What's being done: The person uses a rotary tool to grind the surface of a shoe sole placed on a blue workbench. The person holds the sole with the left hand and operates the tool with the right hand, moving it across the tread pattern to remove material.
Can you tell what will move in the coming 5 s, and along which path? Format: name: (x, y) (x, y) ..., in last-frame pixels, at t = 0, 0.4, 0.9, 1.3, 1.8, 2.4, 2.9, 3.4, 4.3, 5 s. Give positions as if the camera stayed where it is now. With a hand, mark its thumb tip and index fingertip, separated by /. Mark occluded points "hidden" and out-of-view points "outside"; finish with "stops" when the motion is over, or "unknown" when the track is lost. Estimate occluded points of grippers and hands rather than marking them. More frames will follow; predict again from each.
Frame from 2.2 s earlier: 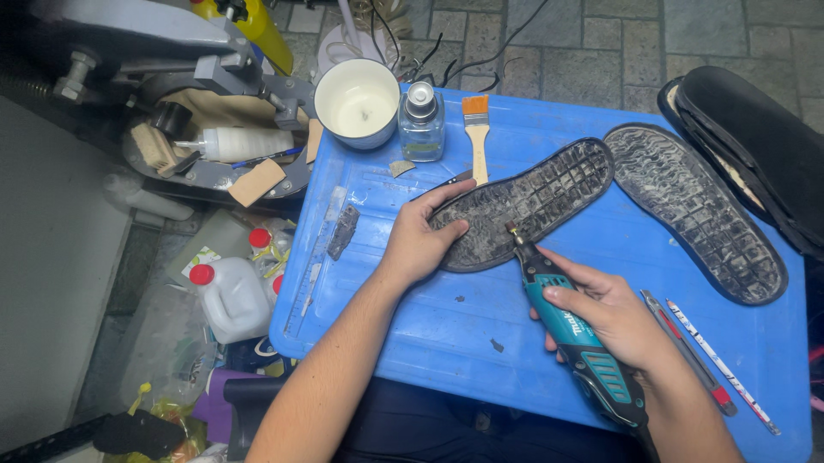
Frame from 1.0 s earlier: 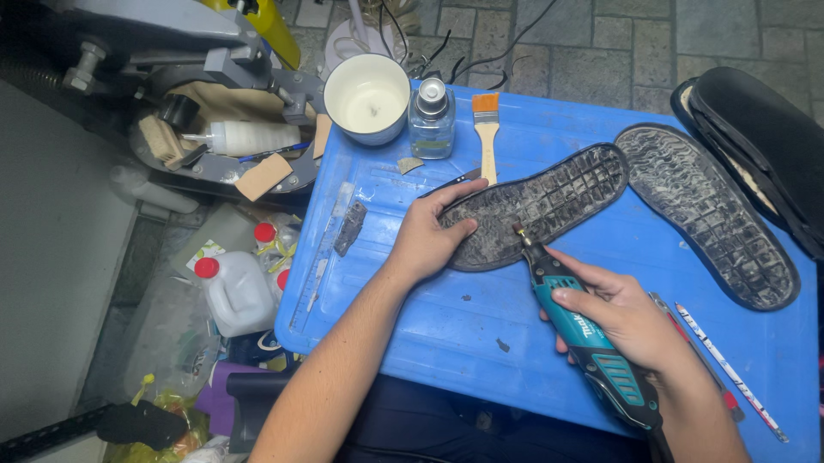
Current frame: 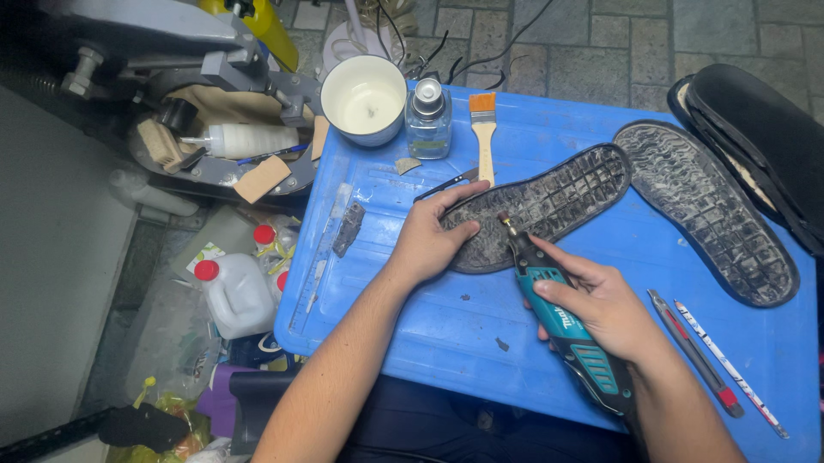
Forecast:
teal Makita rotary tool: (568, 324) (563, 327) (567, 329) (561, 329) (570, 329) (559, 325) (559, 329) (558, 326) (557, 324) (592, 290)
black treaded shoe sole: (536, 212) (538, 212) (539, 212) (543, 222) (544, 220) (545, 219) (546, 220) (548, 220) (546, 220) (544, 236)
left hand: (477, 228)/(487, 184) (479, 228)/(487, 184) (482, 228)/(490, 182) (481, 234)/(496, 189) (481, 235)/(496, 188) (466, 237)/(496, 186) (468, 237)/(496, 187) (468, 238)/(496, 187) (468, 238)/(495, 190) (496, 242)/(492, 229)
right hand: (538, 289)/(527, 243) (533, 289)/(524, 243) (536, 290)/(525, 243) (528, 289)/(518, 241) (532, 287)/(522, 245) (527, 289)/(516, 240) (522, 291)/(514, 245) (523, 290)/(514, 241) (522, 292)/(514, 241) (586, 266)/(583, 228)

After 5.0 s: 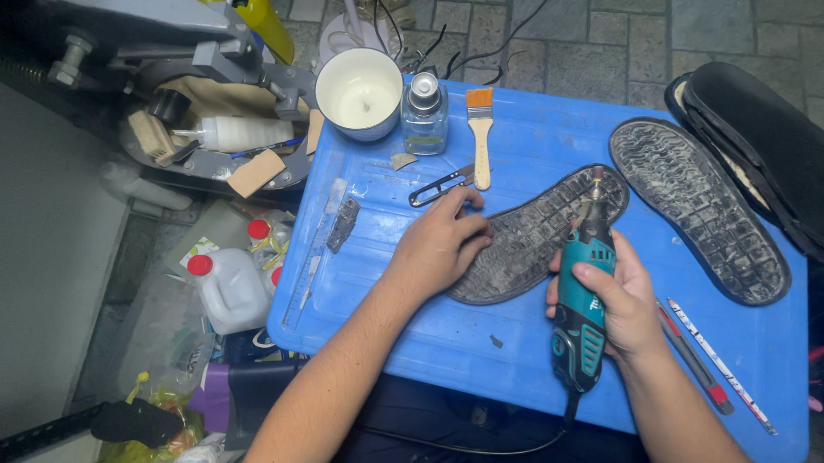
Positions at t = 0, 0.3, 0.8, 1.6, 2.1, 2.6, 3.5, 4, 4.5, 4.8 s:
teal Makita rotary tool: (585, 291) (579, 287) (578, 284) (578, 283) (575, 283) (576, 287) (575, 288) (573, 286) (571, 293) (558, 336)
left hand: (489, 243)/(485, 230) (488, 241)/(486, 228) (500, 233)/(507, 215) (511, 220)/(505, 215) (513, 232)/(509, 218) (460, 291)/(452, 276) (464, 250)/(461, 244) (475, 256)/(458, 244) (468, 272)/(469, 205) (467, 260)/(476, 203)
right hand: (578, 267)/(575, 228) (577, 261)/(571, 227) (577, 260)/(575, 226) (576, 257)/(576, 225) (574, 258)/(574, 226) (575, 260)/(575, 228) (572, 258)/(572, 230) (570, 260)/(572, 229) (562, 274)/(557, 232) (530, 317)/(523, 267)

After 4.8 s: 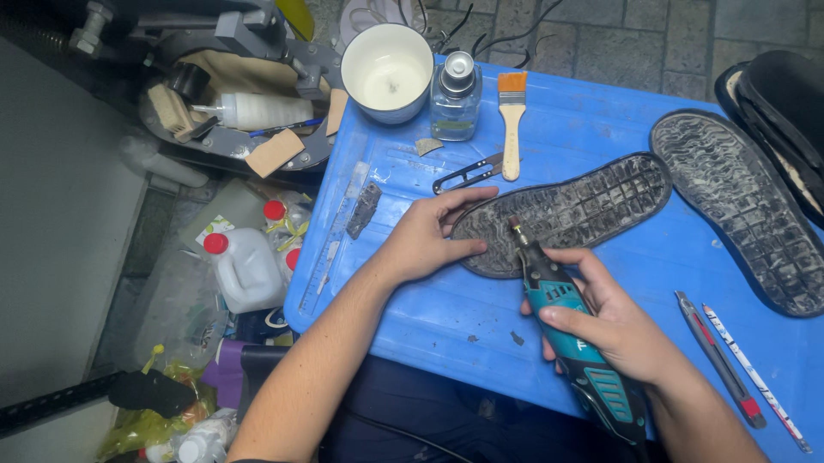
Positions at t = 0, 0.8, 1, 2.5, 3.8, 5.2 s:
teal Makita rotary tool: (577, 334) (562, 333) (562, 327) (560, 329) (546, 325) (625, 291)
left hand: (484, 251)/(497, 191) (485, 253)/(497, 195) (486, 253)/(498, 197) (476, 244)/(492, 181) (475, 242)/(489, 180) (487, 225)/(488, 200)
right hand: (548, 313)/(543, 260) (528, 301)/(518, 257) (528, 295)/(519, 251) (525, 298)/(518, 249) (512, 302)/(509, 248) (621, 256)/(626, 208)

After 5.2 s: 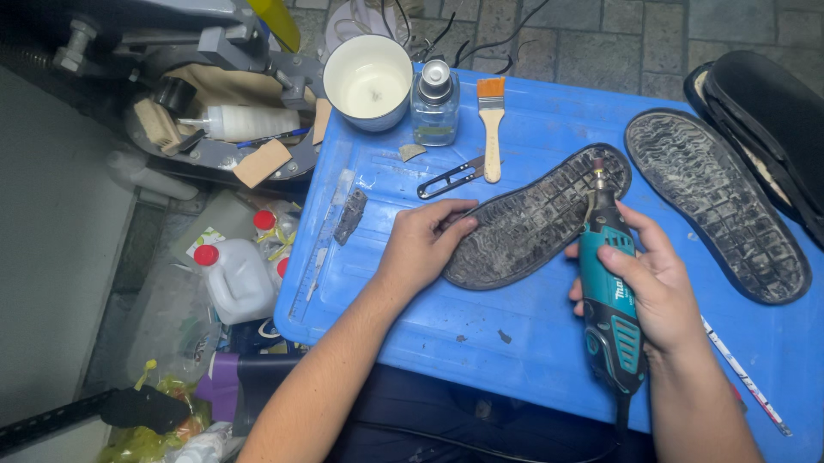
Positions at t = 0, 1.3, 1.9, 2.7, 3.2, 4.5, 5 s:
teal Makita rotary tool: (609, 286) (646, 261) (701, 269) (610, 323) (608, 329) (612, 336) (606, 327)
black treaded shoe sole: (536, 221) (534, 255) (539, 258) (505, 255) stops
left hand: (474, 225)/(475, 201) (544, 279)/(509, 239) (559, 283)/(572, 226) (526, 247)/(526, 199) (519, 248)/(546, 183) stops
right hand: (604, 252)/(608, 205) (694, 224)/(661, 195) (775, 252)/(723, 205) (586, 290)/(584, 238) (575, 293)/(570, 249) (574, 297)/(570, 253) (564, 288)/(561, 245)

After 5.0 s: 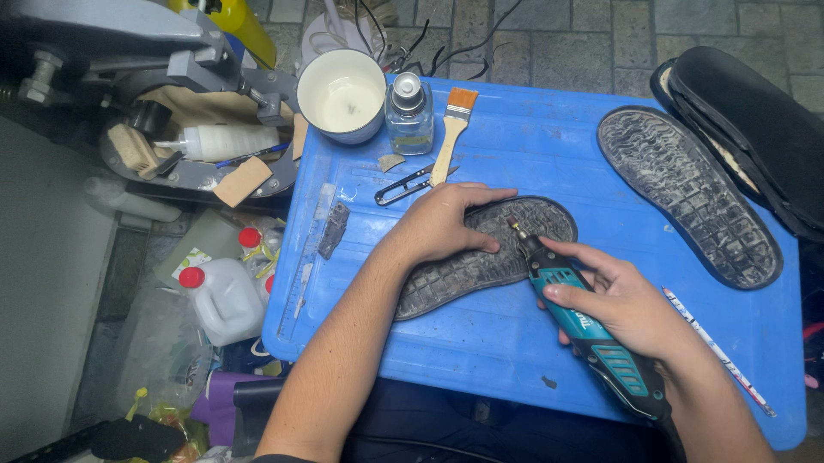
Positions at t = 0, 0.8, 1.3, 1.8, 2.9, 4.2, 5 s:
teal Makita rotary tool: (587, 324) (585, 320) (581, 320) (579, 327) (566, 319) (575, 326) (585, 340)
left hand: (496, 255)/(519, 191) (498, 257)/(519, 194) (498, 258)/(517, 193) (499, 257)/(517, 192) (496, 258)/(511, 194) (481, 258)/(503, 195) (481, 255)/(503, 194)
right hand: (544, 289)/(540, 246) (538, 287)/(532, 242) (539, 288)/(534, 244) (542, 289)/(536, 245) (527, 288)/(520, 238) (526, 293)/(525, 250) (536, 306)/(535, 263)

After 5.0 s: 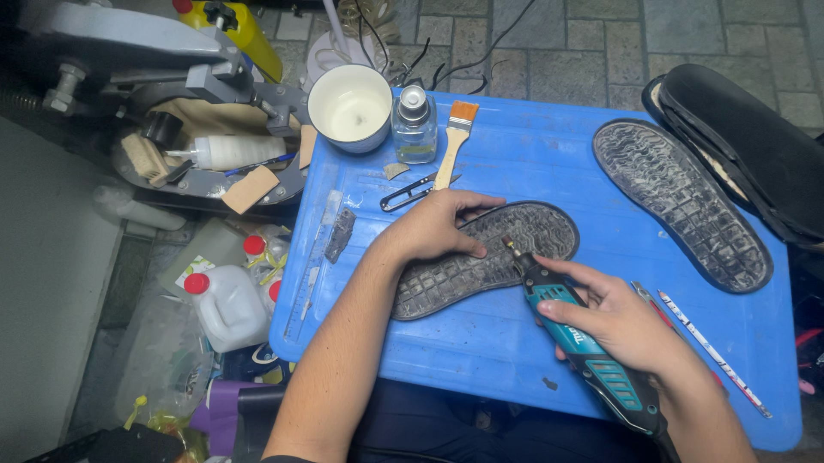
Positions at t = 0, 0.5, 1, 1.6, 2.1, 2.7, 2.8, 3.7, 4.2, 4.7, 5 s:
teal Makita rotary tool: (583, 340) (575, 335) (575, 334) (579, 336) (568, 327) (572, 332) (565, 324) (562, 324) (558, 328) (547, 321) (548, 320)
right hand: (536, 306)/(534, 266) (530, 300)/(528, 259) (532, 303)/(527, 263) (530, 304)/(525, 262) (522, 296)/(519, 255) (527, 301)/(524, 259) (528, 295)/(520, 248) (521, 292)/(515, 250) (516, 296)/(509, 253) (511, 293)/(504, 245) (512, 291)/(508, 246)

